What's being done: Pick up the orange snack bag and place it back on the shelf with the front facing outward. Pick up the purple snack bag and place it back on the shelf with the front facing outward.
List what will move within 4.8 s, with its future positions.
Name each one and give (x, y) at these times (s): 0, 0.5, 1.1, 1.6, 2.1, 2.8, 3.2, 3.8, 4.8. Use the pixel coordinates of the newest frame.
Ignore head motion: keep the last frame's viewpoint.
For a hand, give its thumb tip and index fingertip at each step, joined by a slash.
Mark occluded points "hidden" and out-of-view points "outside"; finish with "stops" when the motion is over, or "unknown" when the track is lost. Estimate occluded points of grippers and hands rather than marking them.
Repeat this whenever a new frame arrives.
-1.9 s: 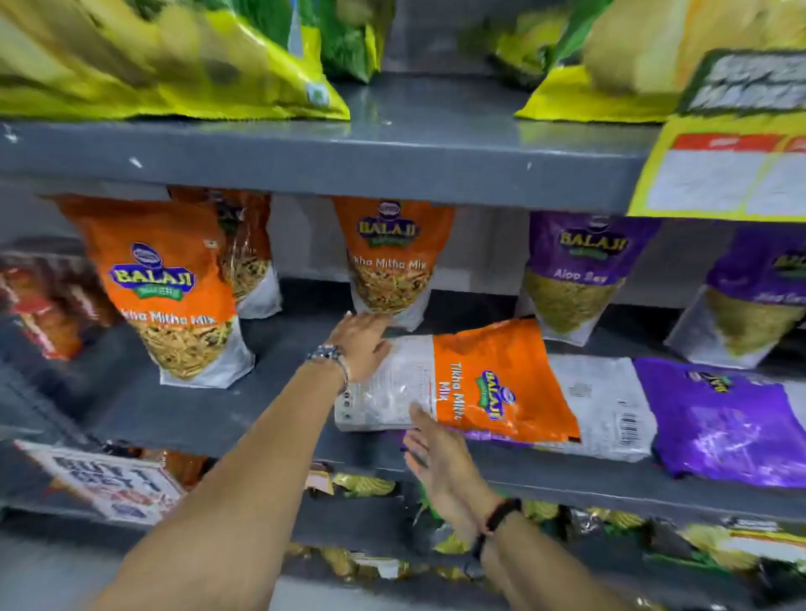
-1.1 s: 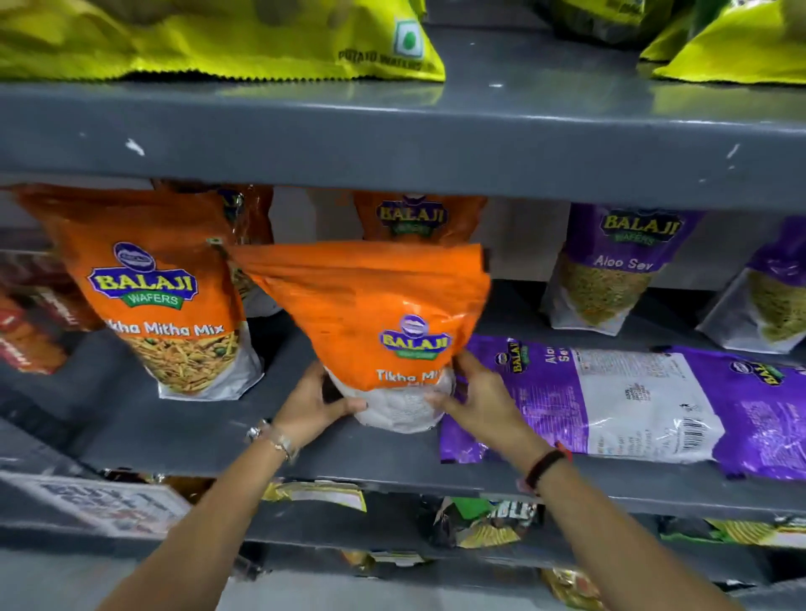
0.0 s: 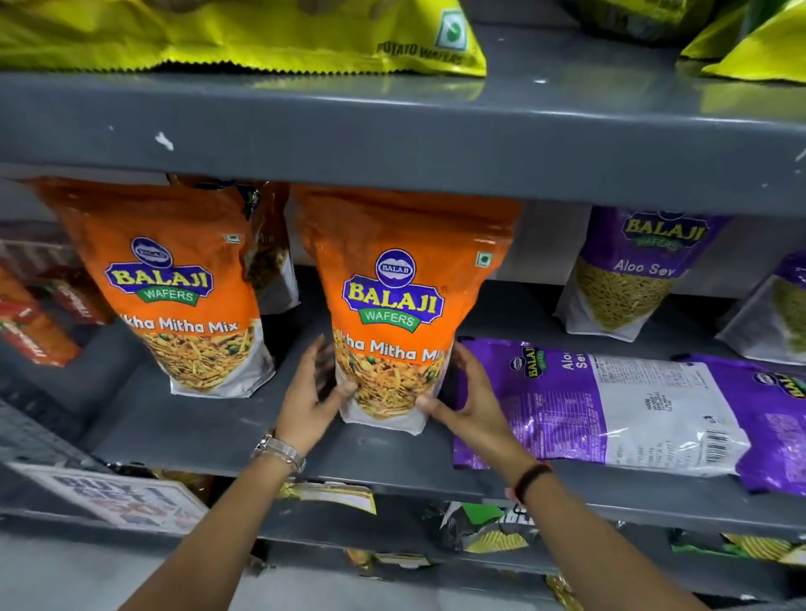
purple Balaji Aloo Sev bag: (600, 409) (600, 409) (598, 409) (622, 401) (660, 328) (693, 338) (668, 328) (639, 324) (677, 325)
purple Balaji Aloo Sev bag: (776, 426) (776, 426) (776, 426) (776, 426) (776, 426) (776, 426) (776, 426) (776, 426) (741, 422)
left hand: (367, 383)/(327, 333) (379, 406)/(345, 340) (574, 482)/(562, 500) (588, 425)/(592, 437) (596, 379)/(595, 361) (652, 411)/(595, 374) (558, 381)/(526, 358) (582, 399)/(546, 359) outside
right hand: (409, 395)/(437, 347) (410, 407)/(428, 354) (604, 354)/(599, 341) (672, 379)/(665, 381) (644, 430)/(660, 394) (730, 381)/(658, 360) (764, 418)/(715, 383) (641, 410)/(668, 361) outside

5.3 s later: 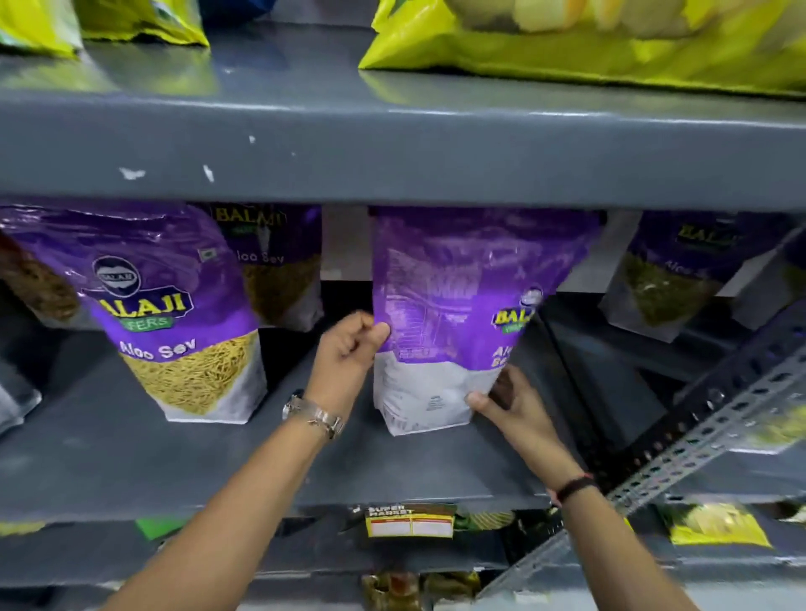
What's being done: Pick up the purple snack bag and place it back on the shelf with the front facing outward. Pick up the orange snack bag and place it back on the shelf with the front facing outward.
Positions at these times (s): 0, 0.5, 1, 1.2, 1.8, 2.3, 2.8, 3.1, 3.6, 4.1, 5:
purple Balaji Aloo Sev bag: (154, 312) (154, 312) (154, 312) (154, 312) (154, 312) (154, 312) (154, 312) (154, 312) (226, 319) (256, 339) (227, 341)
purple Balaji Aloo Sev bag: (460, 321) (457, 324) (460, 331) (463, 323) (463, 323) (483, 341) (490, 345) stops
left hand: (389, 326)/(394, 339) (419, 409)/(392, 348) (401, 357)/(422, 351) (403, 369)/(405, 346) (421, 427)/(398, 387) (429, 444)/(409, 400) (369, 424)/(330, 377) (176, 400)/(113, 367) (195, 428)/(200, 380) (221, 450)/(204, 406) outside
right hand: (465, 400)/(477, 370) (449, 415)/(469, 372) (490, 381)/(459, 365) (520, 403)/(507, 367) (477, 432)/(493, 386) (494, 455)/(510, 408) (485, 454)/(496, 420) (284, 419)/(315, 378) (241, 430)/(281, 384) (255, 453)/(286, 401) (5, 432)/(57, 375)

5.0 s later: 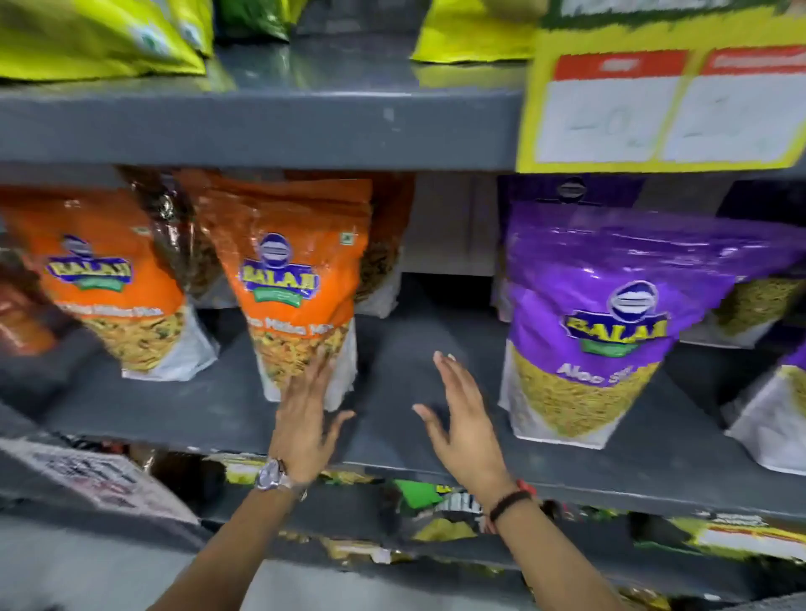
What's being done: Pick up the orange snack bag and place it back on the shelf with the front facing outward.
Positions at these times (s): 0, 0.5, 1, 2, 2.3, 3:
orange Balaji Tikha Mitha Mix bag: (290, 292) (303, 296) (340, 298) (322, 300) stops
orange Balaji Tikha Mitha Mix bag: (103, 283) (103, 283) (103, 283) (103, 283) (103, 283) (140, 299)
left hand: (357, 396)/(337, 355) (304, 404)/(284, 340) (324, 405)/(307, 358) (239, 389)/(201, 351) (112, 372)/(86, 346) (134, 387)/(134, 352)
right hand: (415, 397)/(435, 351) (310, 405)/(341, 358) (337, 408)/(369, 363) (298, 411)/(330, 364) (187, 381)/(206, 345) (160, 398)/(197, 362)

